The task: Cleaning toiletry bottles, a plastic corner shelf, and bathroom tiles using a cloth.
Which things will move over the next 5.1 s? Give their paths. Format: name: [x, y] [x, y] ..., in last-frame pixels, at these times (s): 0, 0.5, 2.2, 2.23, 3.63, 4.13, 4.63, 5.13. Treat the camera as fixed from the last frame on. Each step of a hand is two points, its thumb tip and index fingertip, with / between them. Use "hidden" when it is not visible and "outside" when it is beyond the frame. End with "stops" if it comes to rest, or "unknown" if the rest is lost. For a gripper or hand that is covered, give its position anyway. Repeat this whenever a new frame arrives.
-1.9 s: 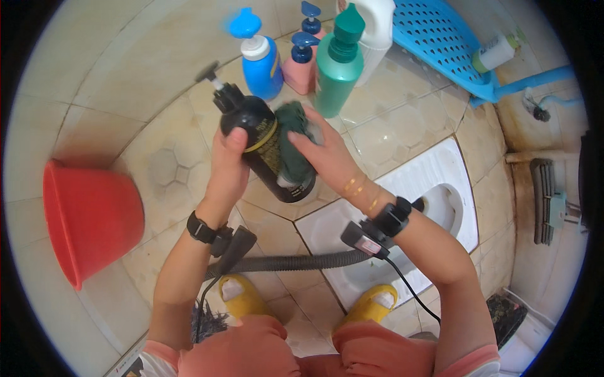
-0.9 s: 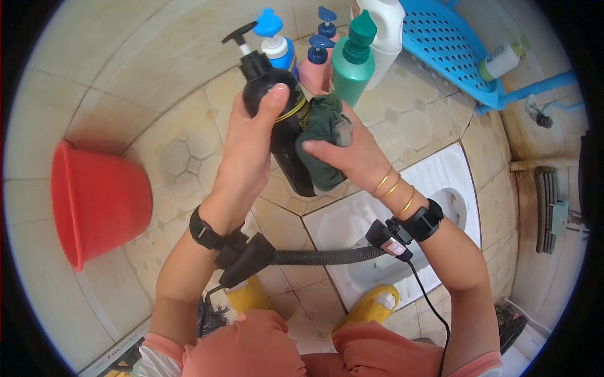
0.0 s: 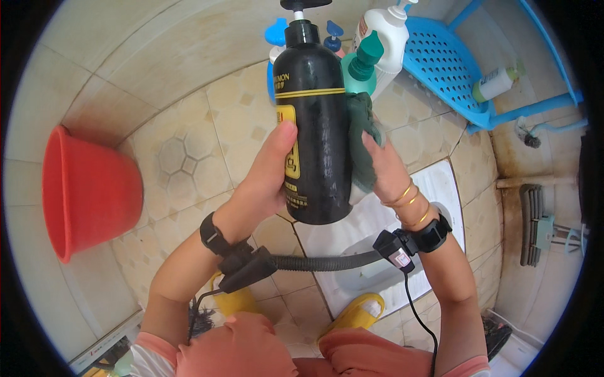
black pump bottle: [313, 127] [316, 122] [331, 126] [329, 129] [367, 174] [386, 118] [390, 110] [390, 110]
dark green cloth: [362, 141] [341, 174] [374, 166] [374, 168] [445, 158] [424, 119] [480, 95] [510, 64]
left hand: [279, 107]/[323, 122] [317, 131]/[319, 117] [314, 132]/[306, 101] [313, 130]/[307, 101] [366, 202]/[363, 146] [384, 137]/[380, 103] [391, 145]/[377, 94] [387, 163]/[405, 106]
right hand: [351, 130]/[344, 109] [320, 185]/[364, 119] [351, 177]/[363, 130] [352, 178]/[361, 134] [466, 138]/[428, 123] [433, 100]/[422, 93] [485, 79]/[490, 86] [522, 55]/[514, 56]

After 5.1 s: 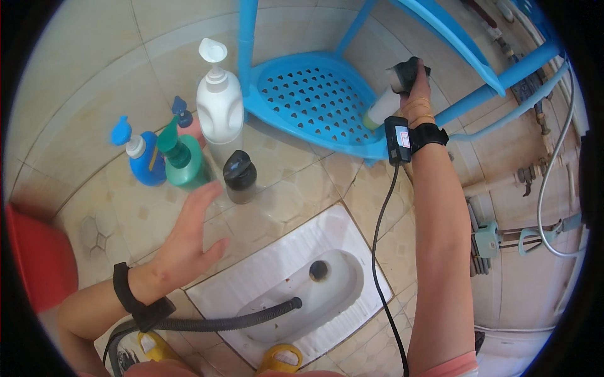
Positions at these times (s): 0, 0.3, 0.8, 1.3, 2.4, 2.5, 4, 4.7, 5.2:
dark green cloth: [406, 75] [416, 81] [422, 198] [238, 298] [203, 243] [207, 240] [190, 241] [172, 259] [179, 243]
white bottle with light green pump: [384, 107] [389, 103] [324, 198] [241, 258] [189, 232] [188, 234] [166, 232] [166, 225] [169, 220]
left hand: [220, 242]/[220, 186] [228, 263]/[239, 226] [259, 285]/[261, 232] [227, 300]/[229, 257] [179, 244]/[178, 233] [178, 245]/[177, 233] [166, 230]/[165, 226] [157, 211]/[160, 212] [164, 219]/[165, 206]
right hand: [419, 59]/[411, 64] [433, 67]/[419, 62] [440, 157]/[394, 157] [212, 308]/[219, 255] [198, 234]/[207, 210] [201, 230]/[210, 210] [180, 228]/[193, 205] [171, 266]/[172, 233] [171, 247]/[185, 213]

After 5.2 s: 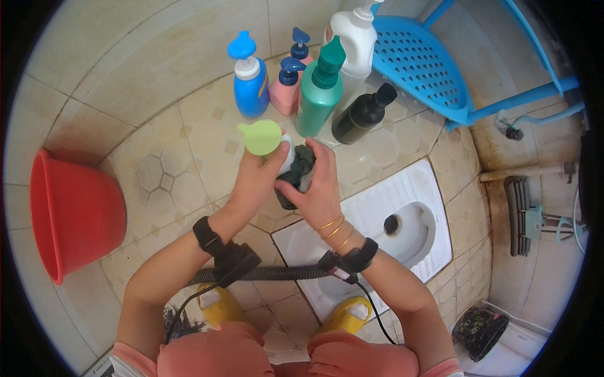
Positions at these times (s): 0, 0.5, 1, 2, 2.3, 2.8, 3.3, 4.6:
dark green cloth: [295, 173] [338, 167] [340, 157] [338, 177] [321, 178] [301, 199] [351, 184] [406, 176]
white bottle with light green pump: [276, 151] [315, 160] [316, 156] [310, 164] [306, 162] [276, 136] [272, 113] [272, 113]
gray corrugated hose: [271, 273] [271, 273] [271, 273] [271, 273] [271, 273] [271, 273] [271, 273] [278, 219]
left hand: [284, 145]/[280, 132] [305, 184]/[308, 139] [301, 181]/[315, 139] [302, 186]/[310, 134] [309, 183]/[305, 136] [281, 150]/[261, 115] [277, 204]/[269, 175] [246, 219]/[261, 190]
right hand: [282, 178]/[310, 140] [336, 152]/[354, 135] [331, 146]/[351, 129] [339, 161]/[348, 151] [328, 166]/[339, 155] [311, 178]/[308, 183] [366, 166]/[352, 163] [421, 162]/[409, 157]

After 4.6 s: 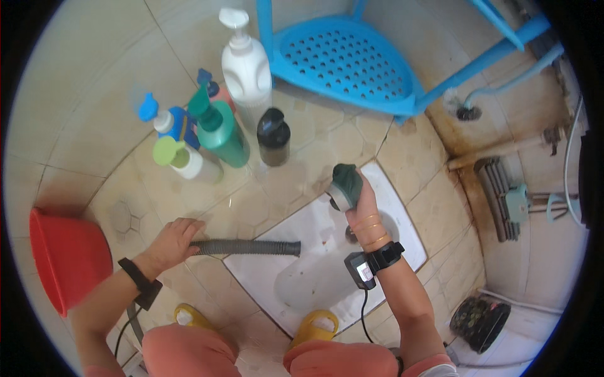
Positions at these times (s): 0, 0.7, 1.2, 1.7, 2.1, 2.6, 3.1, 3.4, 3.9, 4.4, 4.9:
dark green cloth: [344, 187] [333, 110] outside [323, 30] [287, 69] [288, 62] [295, 62] [310, 58] [337, 66] [364, 76] [392, 87]
gray corrugated hose: [222, 247] [149, 222] stops
left hand: [194, 249]/[200, 223] [226, 17]/[235, 13] outside outside [278, 14]/[274, 19] [316, 55]/[319, 43] [321, 74]/[310, 68] [315, 92]/[303, 83] [315, 106]/[311, 95] [310, 101]/[305, 88] [317, 104]/[306, 89]
right hand: [359, 169]/[345, 166] [342, 87]/[327, 90] outside [310, 19]/[315, 12] [285, 83]/[288, 61] [294, 75]/[290, 57] [305, 79]/[296, 66] [324, 64]/[314, 52] [336, 69]/[330, 55] [355, 81]/[355, 66] [375, 95]/[380, 81]

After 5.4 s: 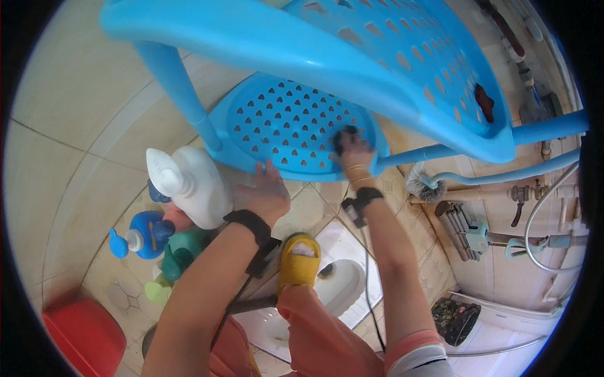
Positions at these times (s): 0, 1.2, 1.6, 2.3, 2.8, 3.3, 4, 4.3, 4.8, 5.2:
dark green cloth: [345, 139] [325, 179] [448, 209] [413, 135] [364, 110] [350, 113] [395, 41] [291, 46] [327, 31] [348, 23]
left hand: [288, 186]/[274, 166] [285, 193]/[279, 163] [355, 212]/[391, 182] [264, 72]/[288, 49] [283, 89]/[315, 48] [316, 19]/outside outside outside outside outside
right hand: [338, 151]/[342, 134] [324, 196]/[335, 169] [426, 233]/[468, 198] [399, 173]/[421, 133] [357, 167]/[387, 72] [354, 172]/[370, 78] [407, 72]/outside [293, 34]/[250, 7] outside [365, 37]/[339, 9]

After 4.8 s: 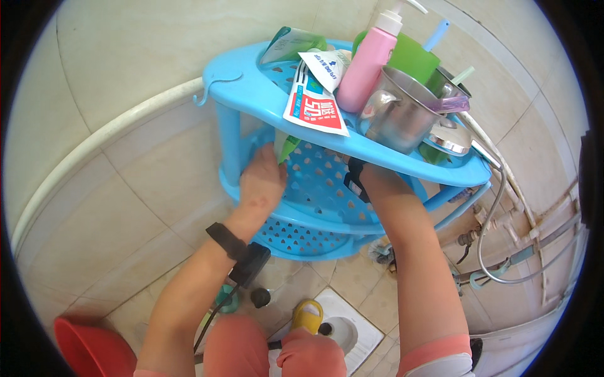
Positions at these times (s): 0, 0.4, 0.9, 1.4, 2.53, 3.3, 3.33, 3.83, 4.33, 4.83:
dark green cloth: [304, 181] [316, 172] [331, 195] [362, 198] hidden [373, 192] [368, 192] [420, 192] [375, 209] [429, 213]
green and beige scrub brushes: [286, 146] [292, 151] [305, 148] [288, 160] stops
small dark maroon scouring pad: [397, 195] [397, 195] [397, 195] [397, 195] [397, 195] [355, 184] [348, 183] stops
left hand: [283, 166]/[272, 146] [282, 170]/[275, 153] [295, 164]/[285, 143] [332, 198]/[335, 174] [352, 235]/[353, 207] [353, 232]/[349, 207] stops
right hand: [329, 136]/[323, 123] [324, 179]/[312, 163] [340, 206]/[344, 176] [364, 206]/[373, 182] [381, 157]/[391, 150] [368, 202]/[379, 193] [366, 204]/[376, 194] [419, 203]/[423, 186] [382, 223]/[386, 206] [430, 223]/[446, 202]

